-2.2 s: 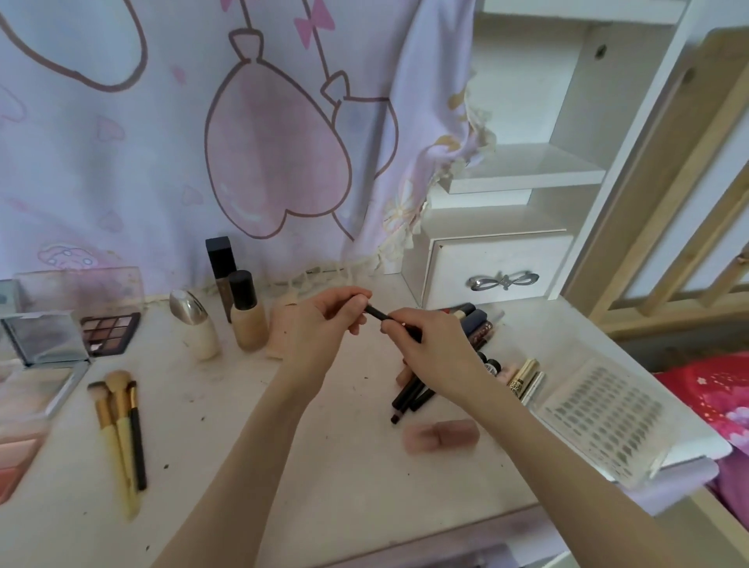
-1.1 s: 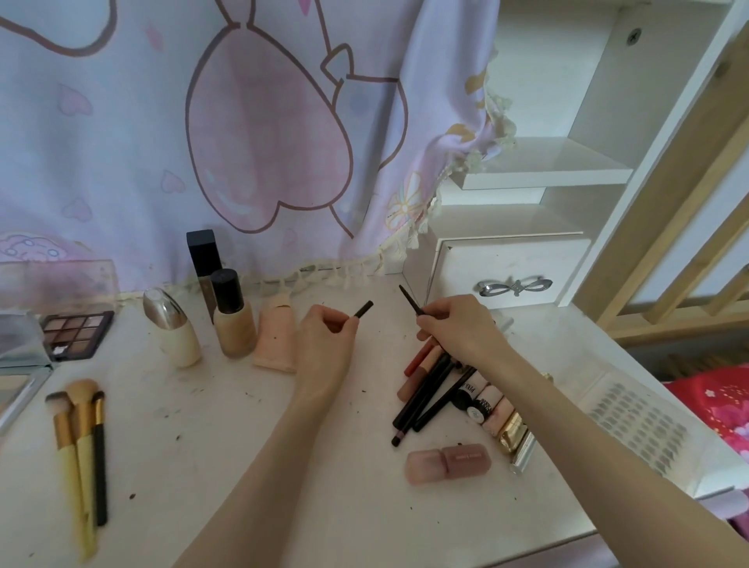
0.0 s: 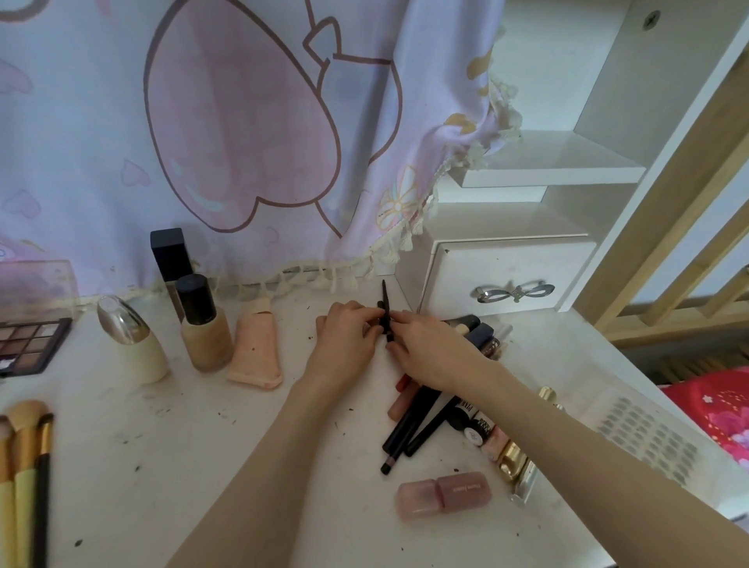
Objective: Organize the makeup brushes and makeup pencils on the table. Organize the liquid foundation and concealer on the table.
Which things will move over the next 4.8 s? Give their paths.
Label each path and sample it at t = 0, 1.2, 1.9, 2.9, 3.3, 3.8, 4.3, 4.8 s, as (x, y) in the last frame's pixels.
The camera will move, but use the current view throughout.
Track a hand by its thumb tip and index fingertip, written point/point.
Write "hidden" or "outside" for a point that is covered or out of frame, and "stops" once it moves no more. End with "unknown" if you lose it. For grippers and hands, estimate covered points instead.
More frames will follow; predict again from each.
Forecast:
thin black eyeliner pencil: (386, 312) (403, 302) stops
small black eyeliner cap: (380, 309) (397, 302) stops
cream-white bottle: (140, 356) (140, 356) hidden (98, 392) (71, 406) (131, 376) (127, 379) (119, 384)
silver bottle cap: (122, 320) (122, 320) (122, 320) (20, 350) (9, 363) (52, 336) (32, 353) (20, 360)
left hand: (374, 320)/(385, 306) (386, 323)/(394, 300) (208, 314)/(231, 304) (22, 315)/(46, 338) outside (62, 349)/(101, 311) (55, 356)/(90, 318) (38, 375)/(73, 336)
right hand: (385, 335)/(383, 327) (394, 331)/(395, 318) (273, 337)/(272, 338) (100, 348)/(56, 406) (70, 365)/(45, 413) (138, 333)/(105, 382) (138, 336)/(110, 395) (137, 339)/(103, 402)

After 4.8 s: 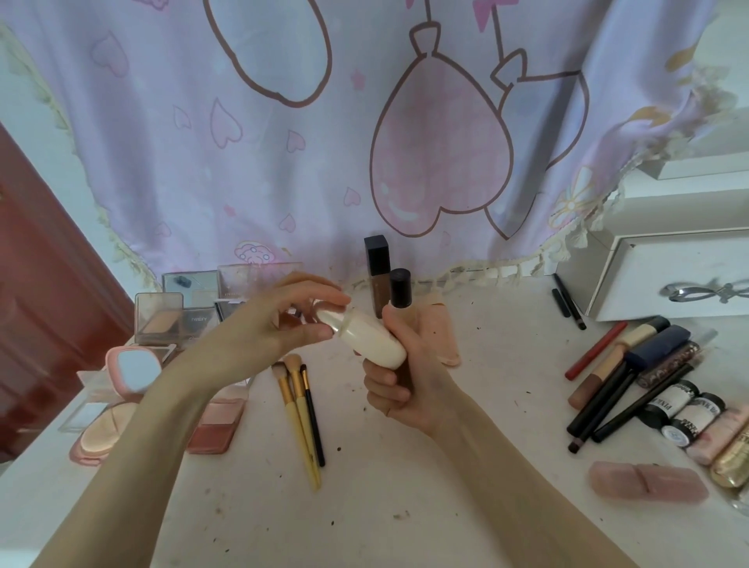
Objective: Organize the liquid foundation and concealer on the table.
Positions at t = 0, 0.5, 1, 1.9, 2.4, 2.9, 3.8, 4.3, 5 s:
cream-white bottle: (373, 340) (367, 345) (347, 349) (338, 309) (339, 292) (332, 284) (329, 279) (329, 279) hidden
silver bottle cap: (331, 315) (324, 319) (308, 321) (295, 304) (316, 299) (315, 288) (315, 294) (315, 294) hidden
beige foundation bottle: (405, 317) (405, 317) (405, 317) (405, 317) (405, 317) (405, 317) (401, 318) (412, 319) (423, 344)
round black cap with applicator wand: (400, 287) (400, 287) (400, 287) (400, 287) (400, 287) (400, 287) (398, 287) (401, 287) (406, 309)
left hand: (337, 327)/(354, 303) (328, 343)/(347, 298) (313, 309)/(307, 337) (292, 277)/(279, 305) (310, 298)/(303, 312) (311, 288)/(310, 306) (372, 294)/(374, 278) (408, 277)/(406, 262) (412, 257)/(395, 297)
right hand: (378, 311)/(357, 353) (369, 316)/(348, 356) (354, 326)/(335, 358) (327, 317)/(345, 316) (333, 303)/(350, 293) (336, 300)/(339, 290) (388, 323)/(393, 330) (392, 324)/(412, 297) (397, 340)/(400, 353)

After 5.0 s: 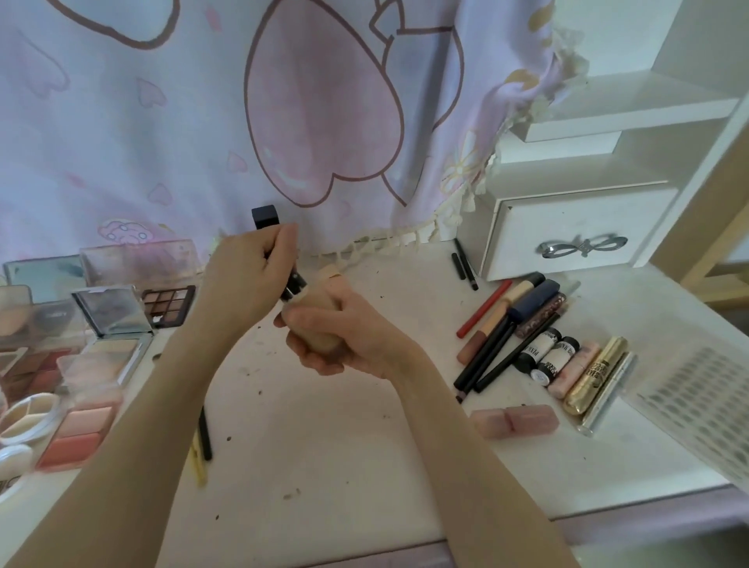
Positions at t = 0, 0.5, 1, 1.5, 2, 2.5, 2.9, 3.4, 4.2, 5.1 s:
beige foundation bottle: (315, 319) (351, 303) (340, 315) (311, 330) (306, 340) (312, 338) (305, 341) (296, 338) (294, 337) (293, 321)
round black cap with applicator wand: (290, 283) (325, 249) (303, 268) (265, 292) (251, 305) (229, 288) (227, 282) (248, 288) (209, 256) (164, 250)
left hand: (293, 227)/(277, 271) (314, 250)/(336, 223) (301, 263)/(318, 234) (258, 260)/(276, 259) (255, 266)/(267, 279) (219, 255)/(242, 269) (216, 254)/(225, 248) (245, 263)/(252, 246) (202, 228)/(208, 211) (140, 241)/(148, 237)
right hand: (281, 317)/(288, 330) (330, 278)/(323, 295) (320, 278)/(304, 321) (288, 303)/(272, 341) (279, 314)/(263, 347) (286, 312)/(270, 339) (283, 319)/(267, 342) (275, 329)/(258, 333) (274, 334)/(256, 328) (273, 323)/(264, 310)

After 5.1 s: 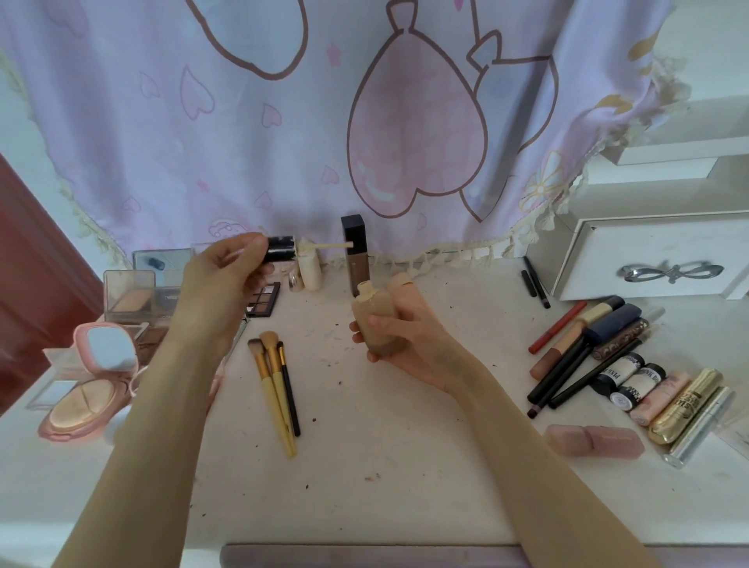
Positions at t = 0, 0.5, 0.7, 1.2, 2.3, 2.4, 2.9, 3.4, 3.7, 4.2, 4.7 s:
beige foundation bottle: (377, 320) (347, 301) (335, 297) (328, 290) (315, 284) stops
round black cap with applicator wand: (279, 248) (282, 286) (290, 283) (290, 285) (292, 294) stops
square brown foundation bottle: (358, 269) (358, 269) (358, 269) (358, 269) (358, 269) (358, 269) (358, 269) (375, 267) (405, 285) (461, 409) (497, 433)
square black cap: (353, 233) (353, 233) (353, 233) (353, 233) (353, 233) (353, 233) (353, 233) (380, 226) (411, 226) (431, 339) (471, 356)
left hand: (260, 239)/(266, 236) (279, 293)/(284, 283) (285, 289)/(292, 271) (288, 296)/(289, 284) (293, 300)/(288, 292) (287, 300)/(273, 286) (363, 332)/(356, 315) (367, 338)/(357, 308) (361, 328)/(365, 312) (451, 295)/(445, 323) (489, 306)/(472, 341)
right hand: (360, 319)/(352, 307) (328, 307)/(337, 288) (318, 304)/(326, 288) (318, 298)/(329, 285) (312, 297)/(326, 288) (313, 300)/(328, 287) (362, 265)/(379, 251) (365, 260)/(373, 260) (396, 266)/(406, 280) (430, 366)/(412, 390) (459, 374)/(457, 399)

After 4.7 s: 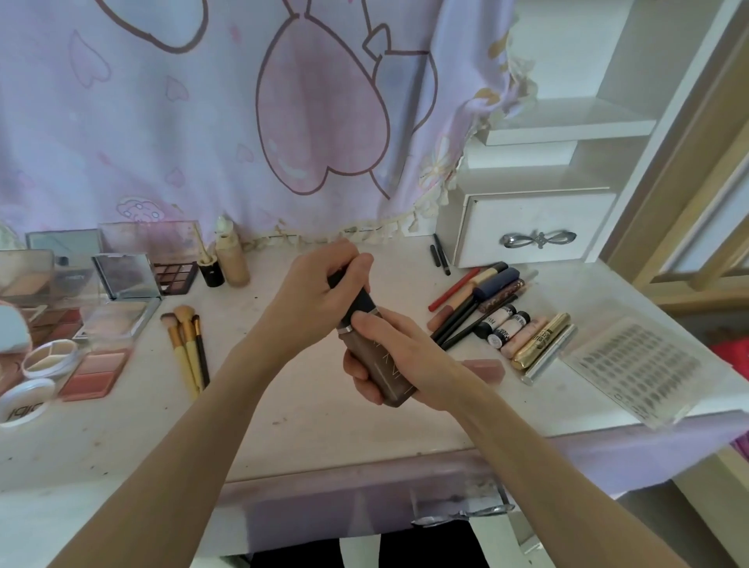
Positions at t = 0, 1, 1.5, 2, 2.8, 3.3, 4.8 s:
square brown foundation bottle: (378, 361) (367, 298) (322, 226) (263, 222) (254, 212) stops
square black cap: (351, 295) (282, 233) (281, 273) (272, 277) (261, 273) (278, 254) (266, 247)
peach cosmetic tube: (328, 280) (328, 280) (328, 280) (328, 280) (328, 280) (328, 280) (319, 254)
left hand: (368, 254)/(358, 287) (278, 187)/(282, 214) (281, 270)/(264, 247) (272, 272)/(262, 249) (264, 274)/(258, 249) (266, 275)/(263, 256) (285, 298)/(271, 283)
right hand: (346, 314)/(348, 338) (331, 264)/(341, 291) (309, 227)/(310, 219) (259, 229)/(260, 219) (281, 237)/(271, 237) (282, 259)/(275, 247) (305, 257)/(311, 251)

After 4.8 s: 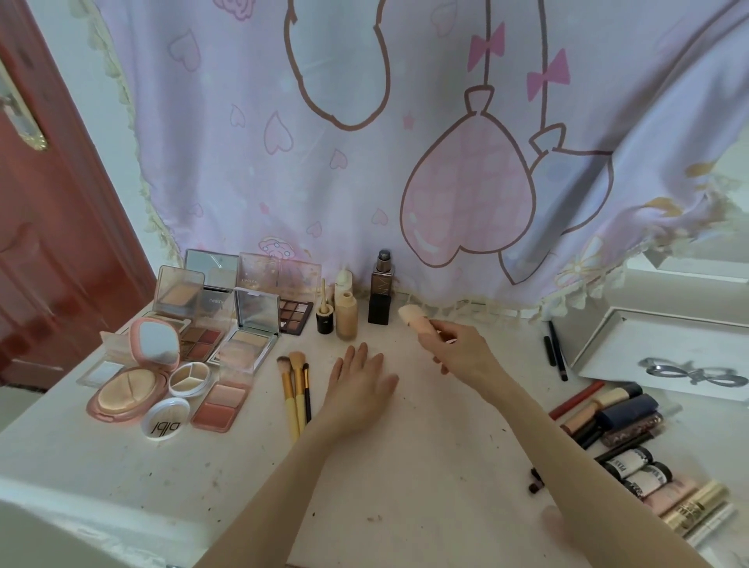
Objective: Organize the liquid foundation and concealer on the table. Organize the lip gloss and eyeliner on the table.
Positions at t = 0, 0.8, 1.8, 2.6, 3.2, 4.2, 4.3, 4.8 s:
peach cosmetic tube: (433, 334) (407, 358) (419, 362) (408, 339) (401, 336) stops
pale peach tube cap: (411, 314) (363, 366) (369, 348) (372, 359) (370, 354) stops
red makeup pencil: (576, 401) (576, 401) (576, 401) (576, 401) (576, 401) (576, 401) (576, 401) (557, 402)
left hand: (390, 369)/(376, 344) (368, 332)/(376, 363) (370, 348)/(378, 347) (367, 347)/(360, 335) (372, 356)/(367, 335) (438, 424)/(444, 395) (453, 417)/(459, 384) (473, 407)/(482, 376)
right hand: (419, 333)/(422, 322) (390, 351)/(396, 354) (411, 354)/(402, 353) (401, 326)/(398, 322) (404, 345)/(398, 321) (469, 374)/(462, 351) (509, 377)/(498, 364) (554, 393)/(538, 391)

